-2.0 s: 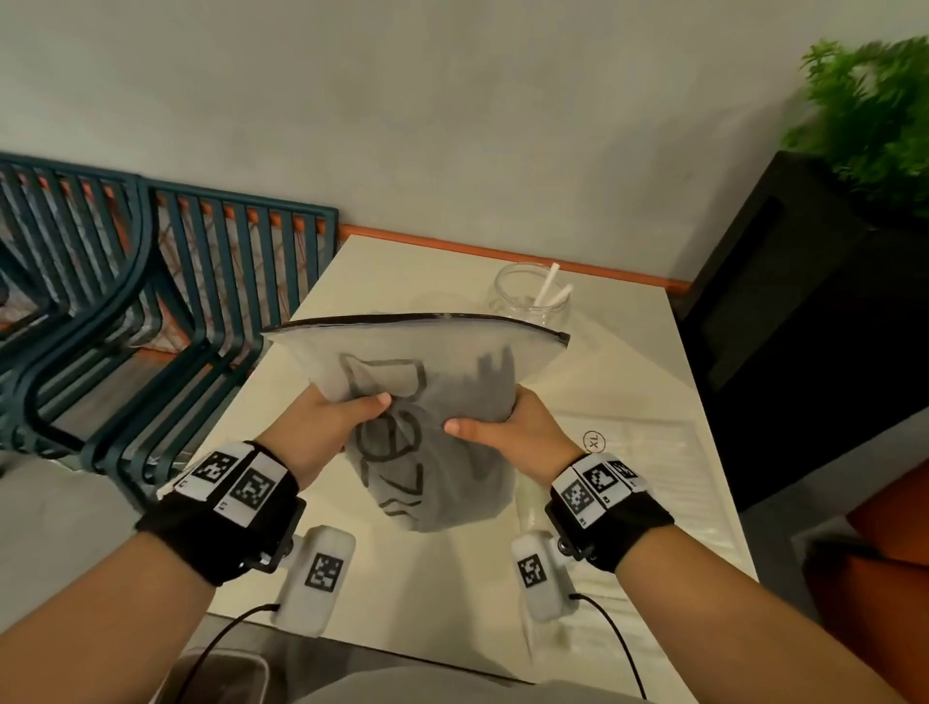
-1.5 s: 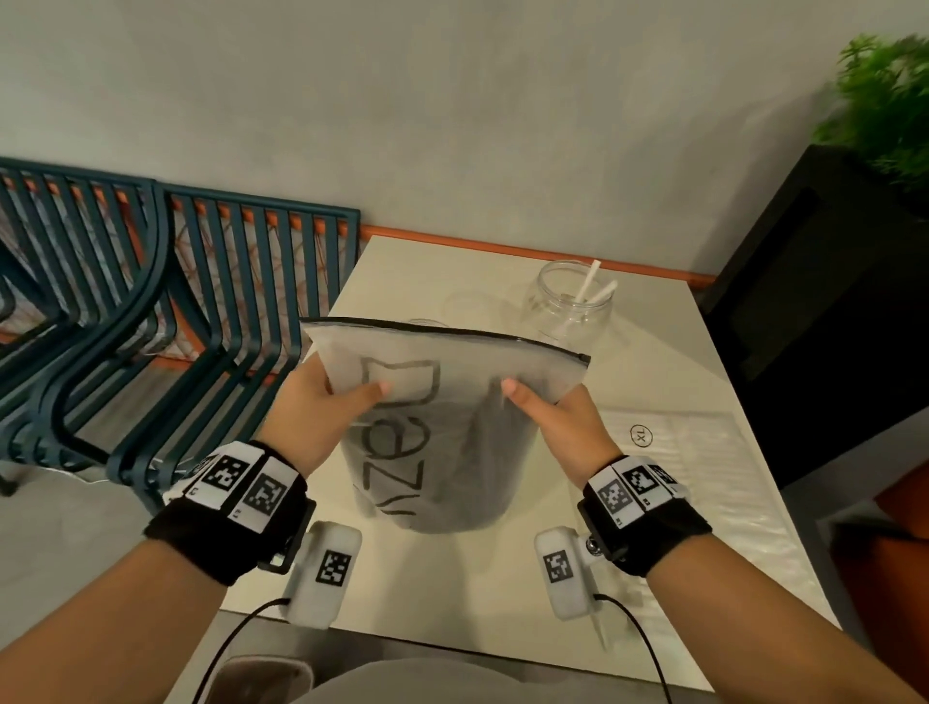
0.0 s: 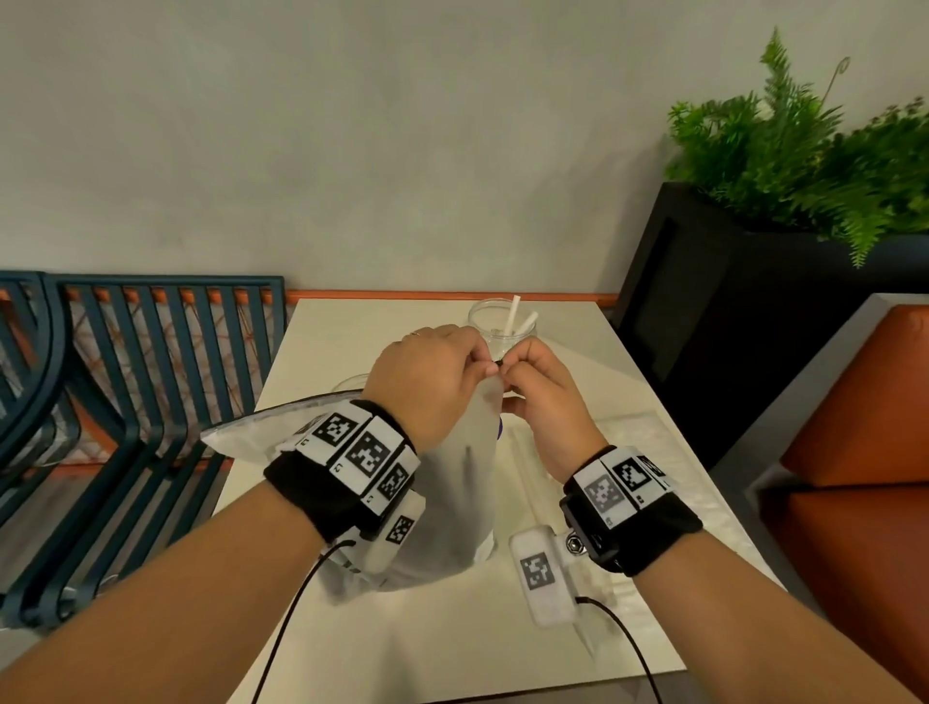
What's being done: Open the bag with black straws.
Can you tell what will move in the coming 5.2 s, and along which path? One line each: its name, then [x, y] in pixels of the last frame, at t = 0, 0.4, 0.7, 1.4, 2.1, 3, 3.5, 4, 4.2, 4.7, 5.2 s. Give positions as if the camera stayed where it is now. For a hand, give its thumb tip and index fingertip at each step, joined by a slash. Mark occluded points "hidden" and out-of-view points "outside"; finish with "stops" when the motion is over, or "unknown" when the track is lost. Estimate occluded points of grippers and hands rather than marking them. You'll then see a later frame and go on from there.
frosted zip bag of black straws: [436, 501] [419, 464] [414, 459] [448, 461] [450, 503] [450, 506] [465, 519] [465, 525] [457, 528] [422, 521] [426, 537]
left hand: [492, 362]/[484, 364] [271, 372]/[271, 378] [252, 378]/[256, 386] [368, 416]/[366, 408] [424, 483]/[411, 435] [416, 484]/[432, 408] [452, 528]/[429, 417] [441, 513]/[432, 412] [435, 510]/[428, 420] [373, 463]/[380, 439] [418, 538]/[390, 473]
right hand: [500, 374]/[502, 376] [555, 356]/[553, 355] [548, 345]/[549, 343] [531, 332]/[524, 330] [462, 485]/[472, 467] [478, 491]/[458, 430] [458, 503]/[458, 455] [441, 462]/[432, 460] [446, 442]/[436, 454] [465, 449]/[447, 440] [471, 473]/[458, 461]

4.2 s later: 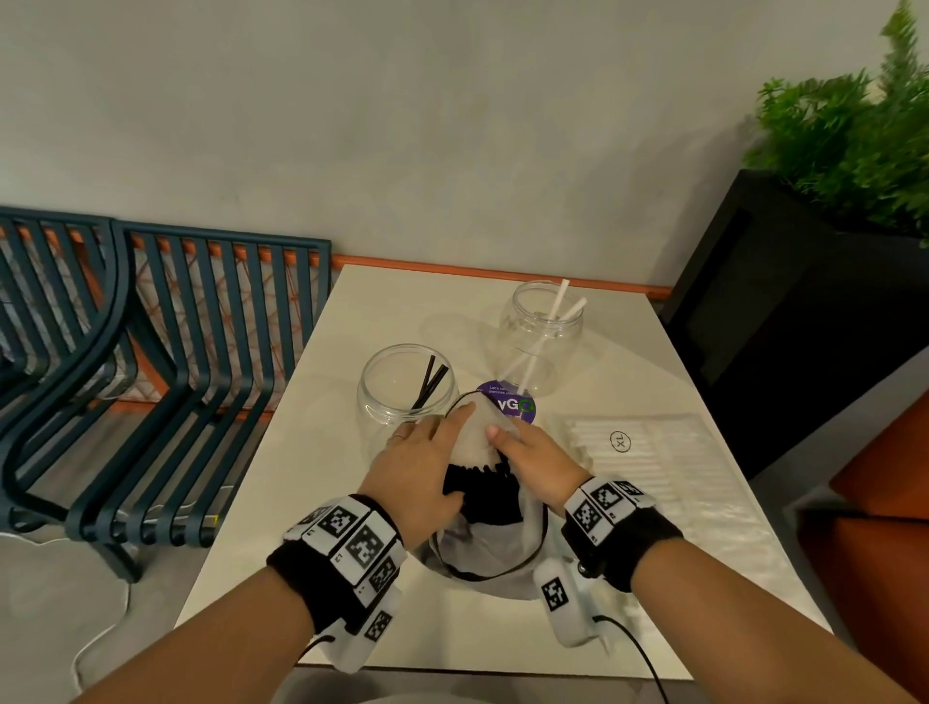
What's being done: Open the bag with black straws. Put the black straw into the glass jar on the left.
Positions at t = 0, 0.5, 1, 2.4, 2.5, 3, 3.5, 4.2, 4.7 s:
frosted zip bag of black straws: [486, 508] [451, 497] [454, 513] [460, 511] [462, 512] [464, 499] [463, 502] [468, 499] [463, 524]
left hand: [466, 487]/[467, 397] [410, 434]/[418, 411] [447, 513]/[424, 445] [414, 510]/[428, 481] [409, 506]/[425, 485] [446, 507]/[430, 509] [435, 500]/[439, 412] [431, 480]/[425, 427] [437, 477]/[428, 436]
right hand: [482, 422]/[470, 432] [500, 431]/[483, 420] [505, 456]/[494, 442] [475, 496]/[483, 444] [476, 495]/[484, 443] [470, 516]/[476, 512] [460, 507]/[493, 443] [495, 475]/[501, 447] [435, 470]/[434, 425]

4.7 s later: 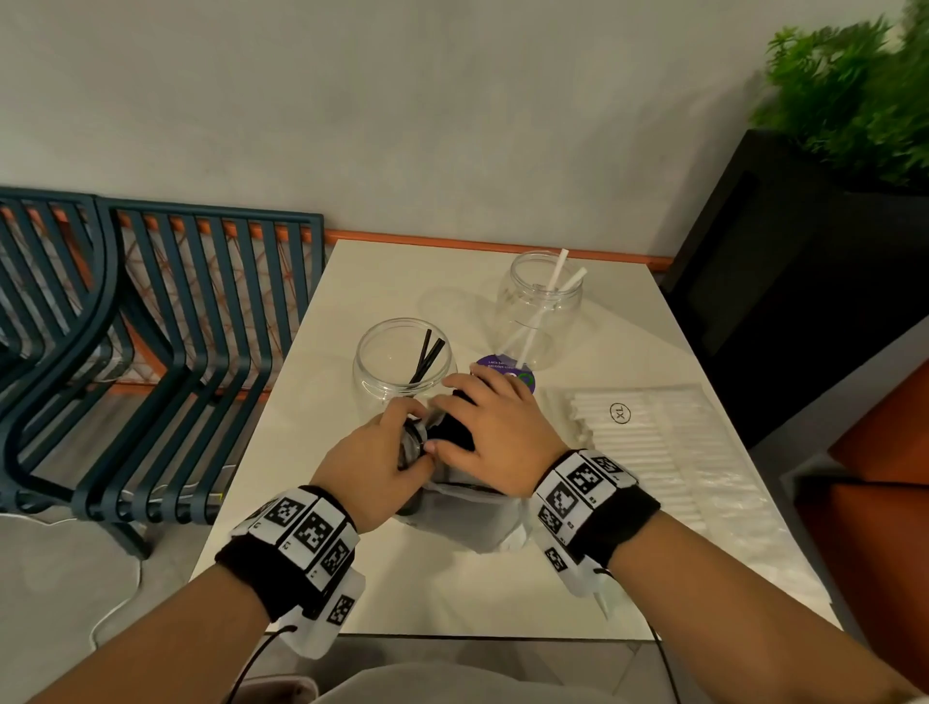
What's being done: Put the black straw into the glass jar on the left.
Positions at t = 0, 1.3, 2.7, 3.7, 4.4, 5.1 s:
frosted zip bag of black straws: [462, 496] [451, 487] [449, 486] [453, 451] stops
left hand: [435, 450]/[425, 410] [407, 413]/[391, 401] [405, 444]/[412, 408] [428, 415]/[412, 424] [443, 466]/[435, 413] [432, 460]/[427, 405]
right hand: [432, 443]/[431, 399] [450, 425]/[450, 409] [452, 418]/[454, 409] [451, 464]/[459, 451] [473, 468]/[473, 440] [453, 470]/[461, 447]

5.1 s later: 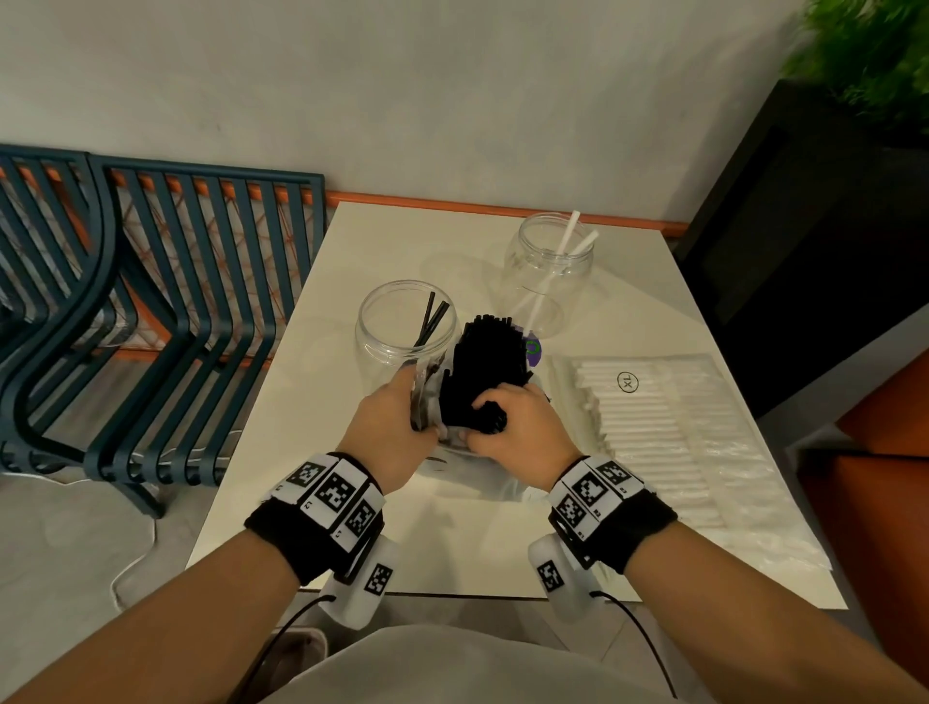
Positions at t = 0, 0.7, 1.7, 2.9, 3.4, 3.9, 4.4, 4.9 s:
frosted zip bag of black straws: [464, 418] [484, 427] [480, 419] [466, 417] [465, 416] [465, 418] [478, 426] [465, 427]
left hand: [436, 424]/[431, 370] [436, 418]/[421, 389] [441, 419]/[430, 403] [446, 406]/[438, 423] [437, 374]/[430, 405] [415, 418]/[432, 397] [412, 421]/[422, 406] [426, 413]/[431, 401]
right hand: [457, 435]/[465, 412] [532, 370]/[518, 339] [499, 426]/[481, 413] [443, 430]/[472, 398] [441, 435]/[469, 401] [452, 427]/[466, 416] [508, 401]/[539, 363] [475, 437]/[457, 424]

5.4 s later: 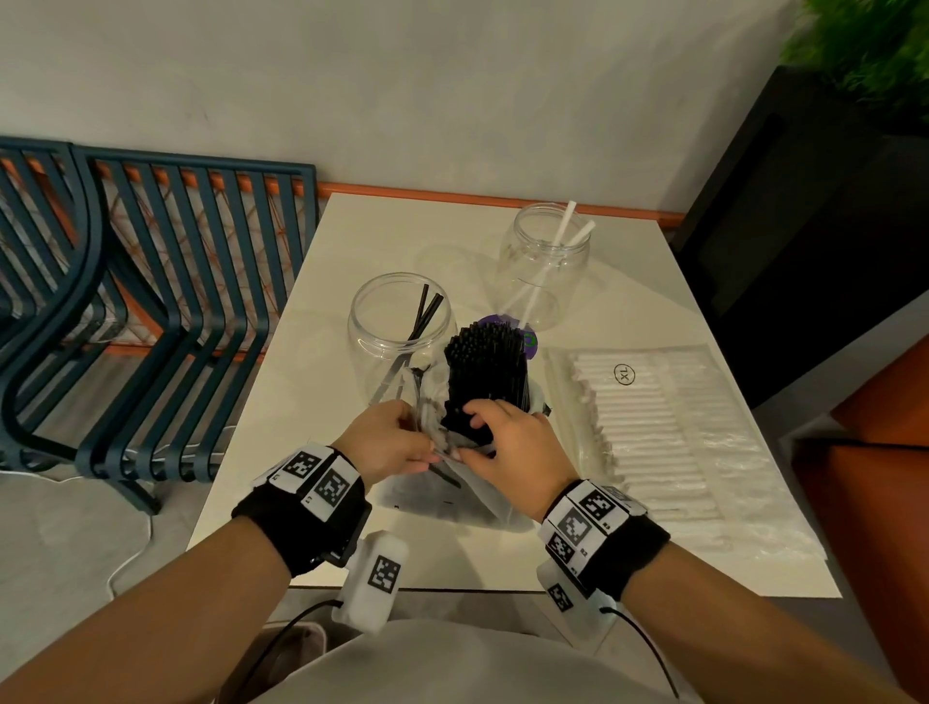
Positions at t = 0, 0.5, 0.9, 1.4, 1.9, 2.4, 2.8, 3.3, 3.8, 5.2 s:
frosted zip bag of black straws: [457, 435] [471, 452] [470, 477] [463, 496] [458, 499] [468, 492] [470, 495] [478, 495] [506, 396] [463, 419]
left hand: [433, 446]/[429, 430] [464, 438]/[460, 437] [434, 465]/[445, 438] [426, 473]/[437, 447] [420, 463]/[428, 449] [438, 426]/[436, 438] [449, 452]/[399, 427] [453, 491]/[407, 429] [472, 430]/[463, 402] [392, 409]/[390, 409]
right hand: [455, 448]/[460, 408] [490, 463]/[482, 465] [480, 463]/[470, 464] [452, 456]/[478, 441] [442, 444]/[473, 427] [495, 421]/[516, 400] [483, 465]/[528, 431] [490, 496]/[511, 456] [541, 406]/[553, 365] [519, 432]/[511, 414]

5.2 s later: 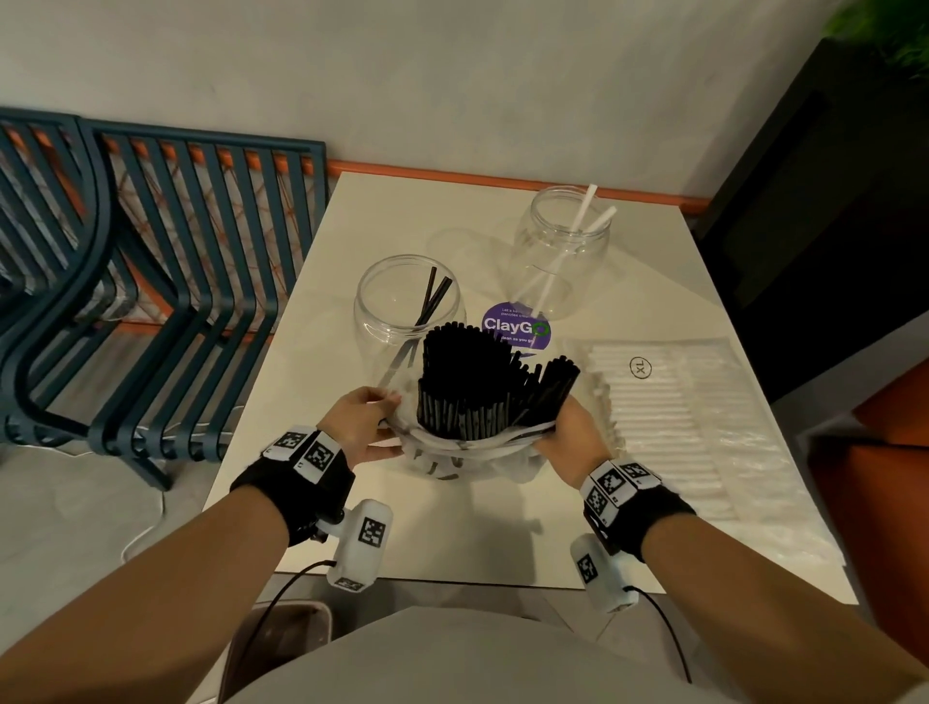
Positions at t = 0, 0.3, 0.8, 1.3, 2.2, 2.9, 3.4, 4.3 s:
frosted zip bag of black straws: [473, 411] [476, 414] [486, 412] [424, 413] [377, 410] [358, 403] [353, 404] [346, 399]
handful of black straws: hidden hidden hidden [509, 376] [478, 320] [466, 186] [430, 270] [426, 282]
left hand: [401, 399]/[398, 399] [445, 465]/[432, 374] [441, 442]/[434, 394] [373, 436]/[366, 405] [317, 428]/[307, 403] [288, 426]/[282, 403] [285, 424]/[280, 403] [275, 418]/[275, 395]
right hand: [531, 426]/[522, 406] [528, 442]/[519, 416] [506, 419]/[532, 344] [473, 386]/[484, 372] [445, 296]/[451, 293] [435, 140]/[439, 134] [398, 239]/[426, 243] [428, 332]/[414, 328]

